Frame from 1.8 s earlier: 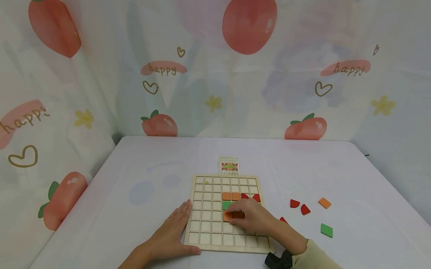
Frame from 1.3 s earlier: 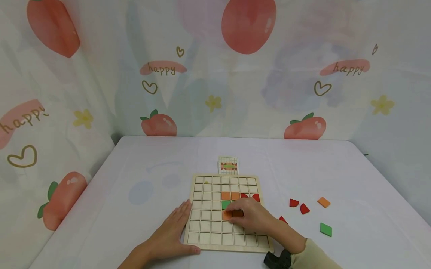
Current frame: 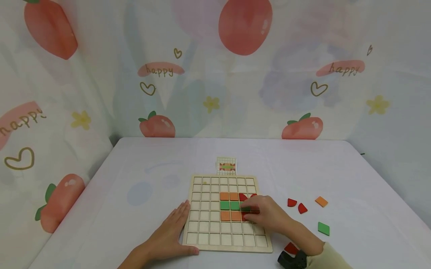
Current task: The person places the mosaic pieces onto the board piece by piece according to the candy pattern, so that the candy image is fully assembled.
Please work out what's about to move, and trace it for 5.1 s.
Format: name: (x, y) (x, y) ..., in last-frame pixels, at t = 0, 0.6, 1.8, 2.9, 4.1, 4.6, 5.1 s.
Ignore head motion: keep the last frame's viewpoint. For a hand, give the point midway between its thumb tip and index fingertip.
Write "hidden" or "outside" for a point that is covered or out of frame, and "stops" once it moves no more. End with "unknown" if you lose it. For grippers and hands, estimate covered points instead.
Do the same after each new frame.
red quarter-circle tile: (292, 203) hidden (291, 202) (279, 199) (279, 203) (272, 200) (250, 199)
right hand: (249, 211) (275, 205) (294, 202) (284, 200) (286, 201) (279, 200) (257, 198)

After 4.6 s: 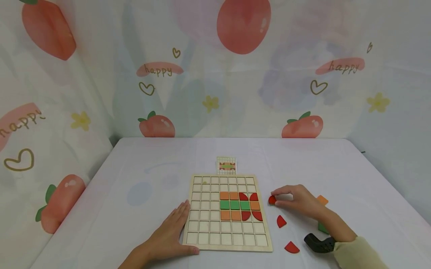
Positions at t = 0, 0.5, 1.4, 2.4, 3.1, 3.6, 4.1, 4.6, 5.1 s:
red quarter-circle tile: (272, 200) (250, 198) (225, 196) (216, 195) stops
right hand: (279, 199) (257, 197) (233, 195) (224, 194) (223, 195) (223, 196) (223, 196) (230, 194) (247, 194)

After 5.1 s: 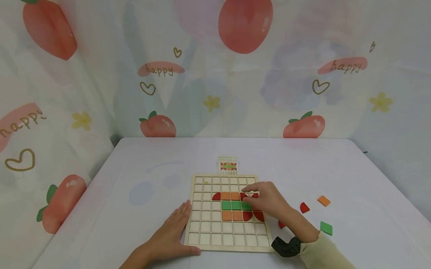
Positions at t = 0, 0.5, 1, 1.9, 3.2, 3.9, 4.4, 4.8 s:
green square tile: (326, 228) (326, 228) hidden hidden (327, 227) (319, 221) (288, 208) (273, 202)
right hand: (249, 195) (268, 198) (284, 204) (315, 217) (334, 229) (326, 222) (296, 210) (280, 204)

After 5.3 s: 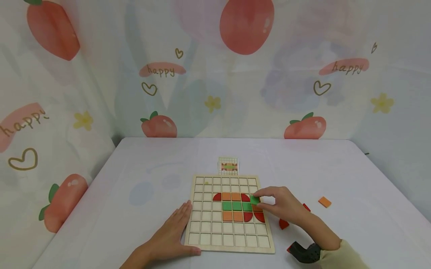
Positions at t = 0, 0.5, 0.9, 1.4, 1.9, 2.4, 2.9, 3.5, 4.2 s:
green square tile: (255, 200) (240, 201) (228, 203) (220, 204) (218, 205) stops
right hand: (262, 201) (248, 201) (236, 203) (227, 205) (225, 205) (224, 205) (224, 206) (230, 204) (260, 202)

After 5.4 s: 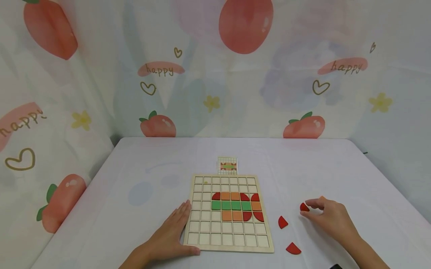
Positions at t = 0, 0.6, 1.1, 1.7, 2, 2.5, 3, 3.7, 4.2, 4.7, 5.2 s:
red quarter-circle tile: (304, 208) (304, 208) (304, 207) (290, 203) (277, 202) (259, 202) (239, 207) (223, 212) (219, 215) stops
right hand: (310, 209) (312, 210) (311, 209) (296, 204) (285, 203) (267, 203) (246, 207) (229, 213) (225, 216) stops

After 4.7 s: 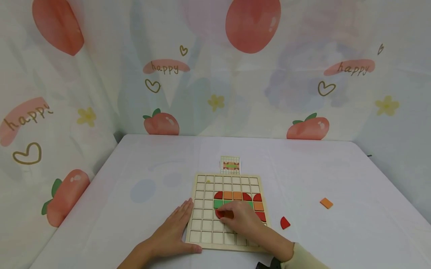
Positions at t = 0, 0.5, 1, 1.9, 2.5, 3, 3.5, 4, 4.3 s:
right hand: (226, 215) (225, 214) (225, 214) (237, 216) (263, 215) (280, 216) (288, 223) (287, 221) (288, 217)

